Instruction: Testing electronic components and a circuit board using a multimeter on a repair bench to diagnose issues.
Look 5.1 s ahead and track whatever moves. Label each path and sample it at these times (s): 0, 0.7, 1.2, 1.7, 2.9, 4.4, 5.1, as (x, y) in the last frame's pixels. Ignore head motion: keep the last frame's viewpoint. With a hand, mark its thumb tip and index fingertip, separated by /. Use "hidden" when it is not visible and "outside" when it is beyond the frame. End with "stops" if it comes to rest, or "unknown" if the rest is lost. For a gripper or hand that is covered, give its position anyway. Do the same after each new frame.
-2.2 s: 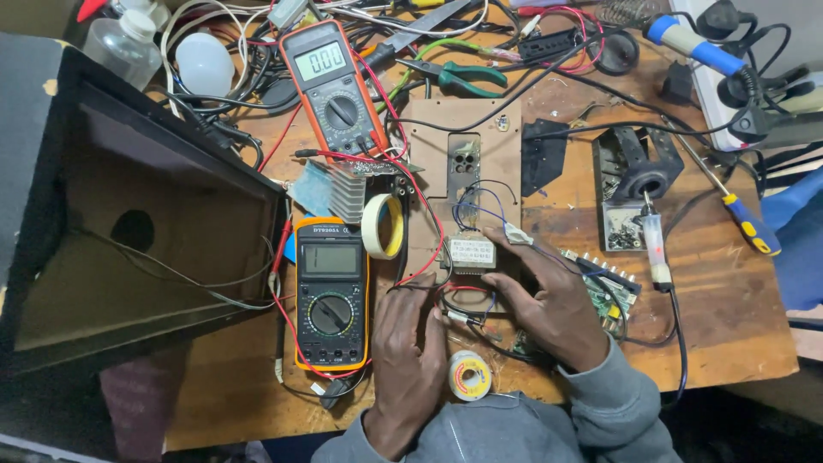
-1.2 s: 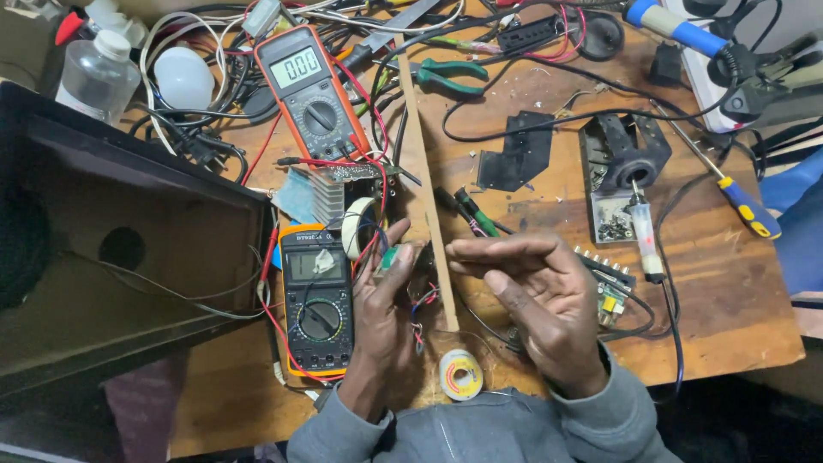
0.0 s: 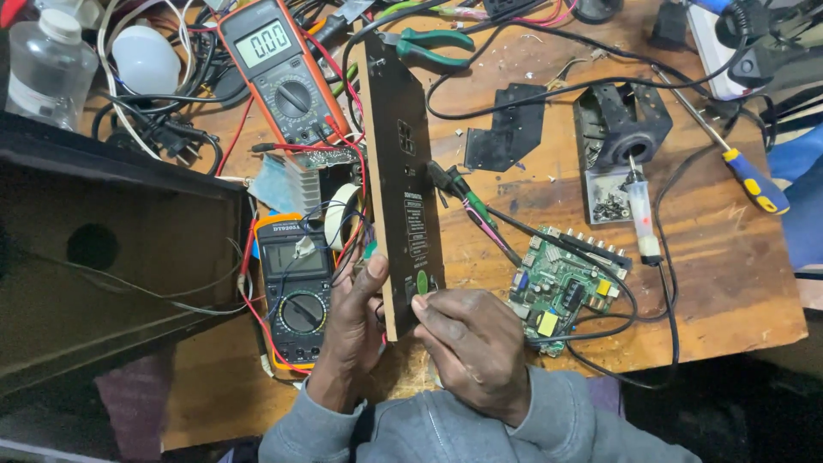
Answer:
wooden speaker back panel: (400, 183) (441, 183) (446, 161) stops
small transformer with wires: hidden (407, 254) (404, 242) (446, 187) (439, 192) stops
black power plug with cord: (751, 67) (751, 67) (751, 67) (751, 67) (764, 54) stops
left hand: (383, 258)/(387, 220) (433, 256)/(419, 224) (421, 256)/(397, 202) (464, 190)/(423, 122) (451, 289)/(405, 223) (444, 290)/(409, 226) (445, 285)/(407, 224)
right hand: (410, 325)/(415, 302) (451, 329)/(471, 260) (496, 273)/(504, 226) (472, 277)/(500, 217) (727, 81)/(765, 39) (739, 92)/(732, 50) (740, 88)/(750, 37)

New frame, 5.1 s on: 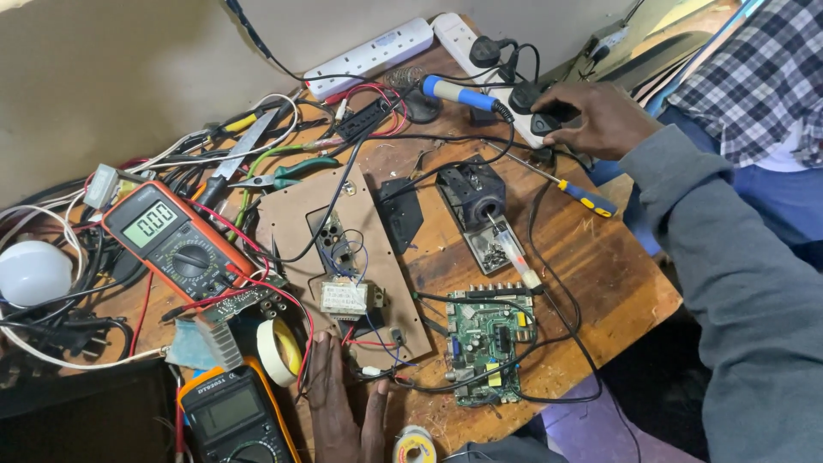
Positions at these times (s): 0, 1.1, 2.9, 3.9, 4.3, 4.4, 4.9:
black power plug with cord: (547, 122) (626, 64) hidden hidden hidden hidden hidden
left hand: (383, 381)/(331, 337) (377, 383)/(333, 337) (127, 210)/(172, 206) (329, 360)/(327, 329) (344, 375)/(317, 346) (339, 368)/(309, 332) (319, 339)/(304, 323)
right hand: (547, 143)/(536, 109) (612, 73)/(617, 48) (544, 101)/(535, 114) (249, 194)/(259, 196) (273, 191)/(281, 194) (272, 191)/(280, 191) (246, 216)/(251, 213)

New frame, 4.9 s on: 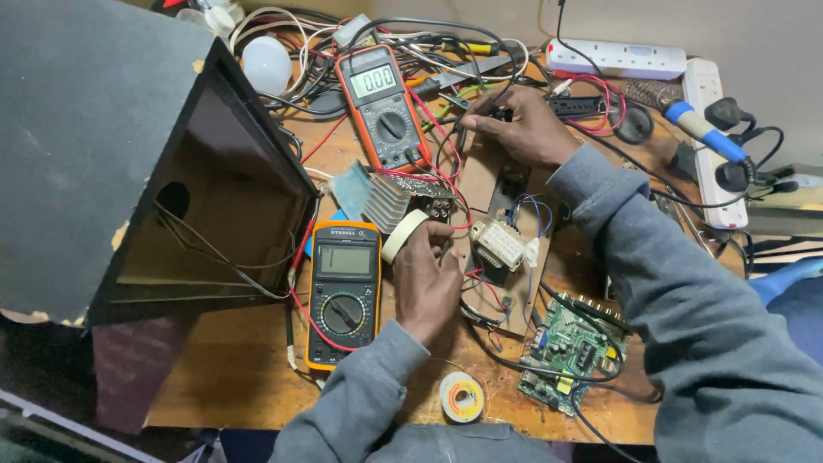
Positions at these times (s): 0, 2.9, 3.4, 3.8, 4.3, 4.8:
black power plug with cord: hidden (644, 106) (485, 147) (454, 157) (451, 149) (448, 156)
left hand: (453, 255)/(449, 234) (433, 185)/(435, 178) (432, 173)/(428, 162) (447, 173)/(446, 143) (450, 164)/(444, 135) (452, 175)/(438, 153)
right hand: (463, 121)/(465, 121) (637, 102)/(611, 90) (468, 157)/(472, 133) (440, 174)/(445, 153) (467, 117)/(450, 130) (474, 159)/(477, 137)

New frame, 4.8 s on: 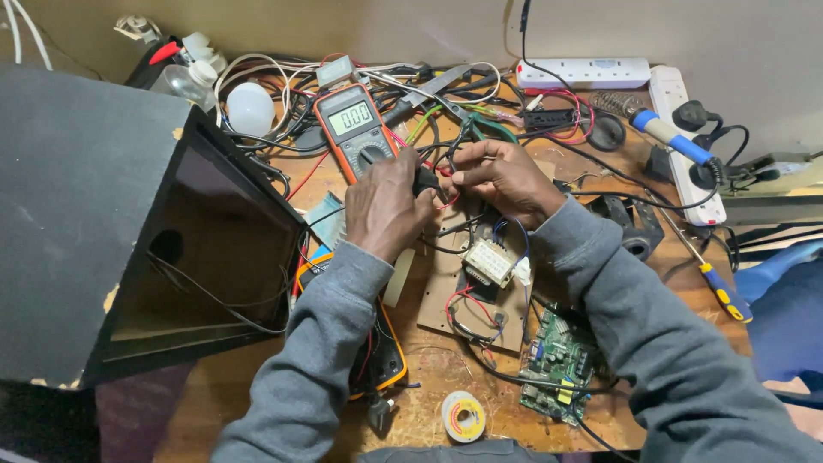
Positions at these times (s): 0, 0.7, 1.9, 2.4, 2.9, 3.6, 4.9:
wooden speaker back panel: (486, 251) (486, 251) (486, 251) (486, 251) (511, 253) (514, 247) (592, 284)
small transformer with wires: (489, 262) (489, 262) (489, 262) (489, 262) (489, 262) (489, 262) (464, 356)
black power plug with cord: (426, 180) hidden hidden hidden (658, 206) (605, 183) (735, 174)
left hand: (431, 198)/(416, 177) (455, 197)/(435, 183) (432, 161)/(436, 154) (465, 198)/(466, 192) (492, 175)/(472, 163) (485, 192)/(475, 194) (476, 198)/(481, 206)
right hand: (450, 180)/(452, 159) (486, 169)/(472, 153) unknown

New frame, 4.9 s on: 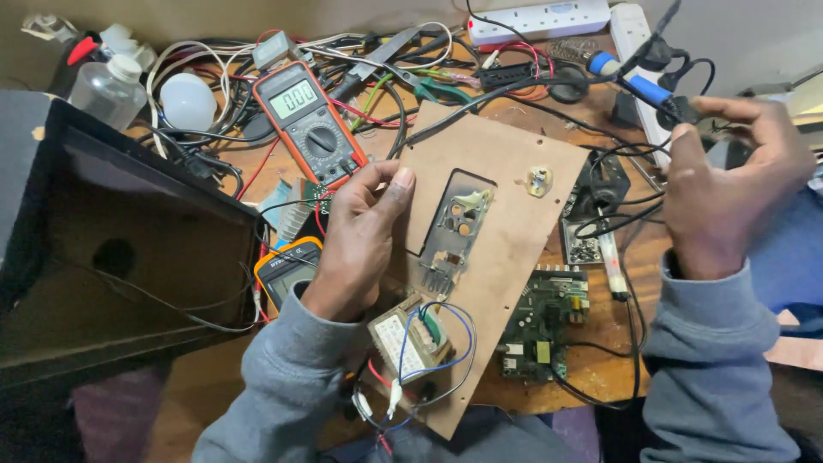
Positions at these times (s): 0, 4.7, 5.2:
wooden speaker back panel: (469, 257) (403, 136) (403, 136)
small transformer with wires: (409, 340) (417, 157) (417, 157)
black power plug with cord: (682, 113) (654, 276) (658, 273)
left hand: (408, 173)/(417, 180) (313, 422)/(344, 399) (272, 363)/(289, 342)
right hand: (694, 125)/(700, 105) (674, 281)/(683, 257) unknown

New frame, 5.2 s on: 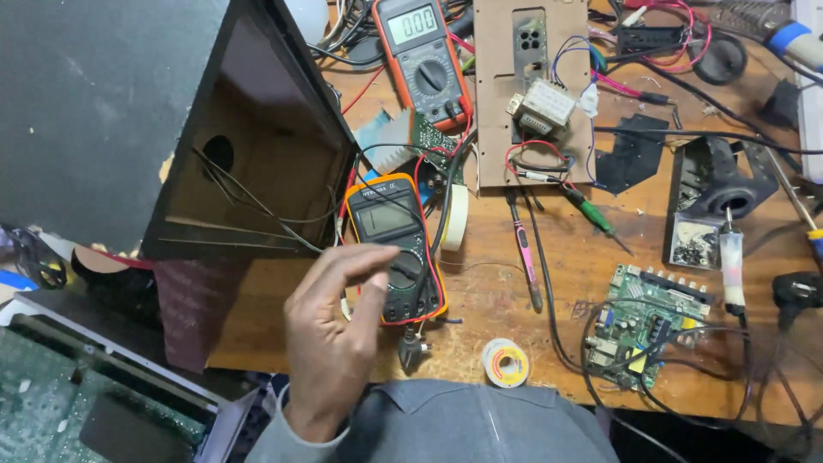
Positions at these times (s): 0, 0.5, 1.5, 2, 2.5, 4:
red and black multimeter test leads: (428, 244) (433, 266) (426, 262) (520, 324) (581, 317) (533, 374)
left hand: (384, 278)/(404, 262) (431, 173)/(421, 142) (386, 202)/(425, 178) (362, 206)/(378, 178) (388, 236)/(392, 205) (427, 65)/(405, 77)

